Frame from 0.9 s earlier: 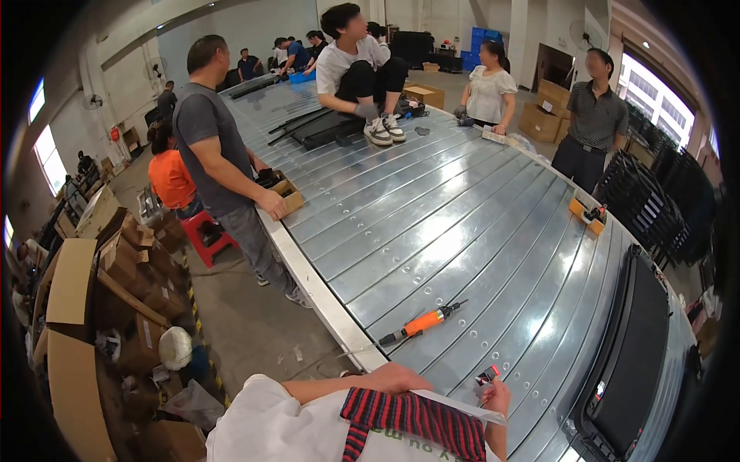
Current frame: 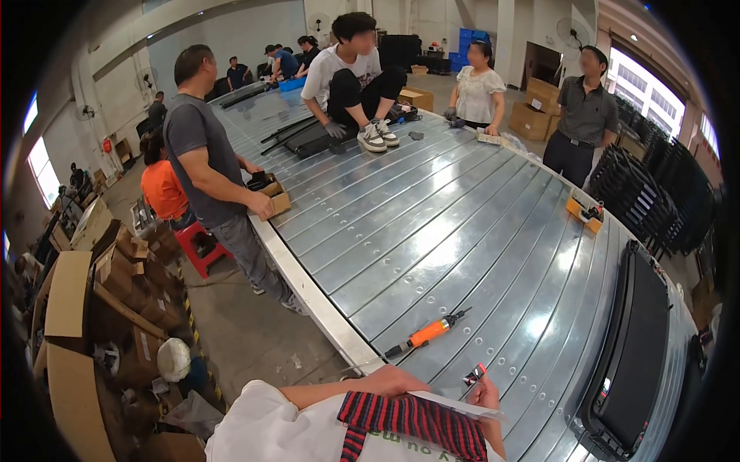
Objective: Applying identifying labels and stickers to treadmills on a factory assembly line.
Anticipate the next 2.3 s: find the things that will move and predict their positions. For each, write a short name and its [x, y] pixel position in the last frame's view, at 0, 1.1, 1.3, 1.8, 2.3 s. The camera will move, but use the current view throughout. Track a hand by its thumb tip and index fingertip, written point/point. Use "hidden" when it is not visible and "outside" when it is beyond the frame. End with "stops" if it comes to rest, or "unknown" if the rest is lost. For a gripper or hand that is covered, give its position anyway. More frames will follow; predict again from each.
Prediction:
small red and black sticker: [474, 375] [454, 371] [448, 372] [447, 372] [441, 372]
white sticker backing sheet: [457, 405] [442, 392] [439, 390] [429, 379] [425, 378]
left hand: [418, 398]/[430, 393] [404, 385]/[413, 381] [400, 384]/[412, 378] [393, 373]/[403, 367] [387, 370]/[398, 365]
right hand: [487, 375]/[479, 383] [464, 374]/[459, 382] [459, 372]/[455, 381] [457, 370]/[454, 379] [453, 364]/[449, 379]

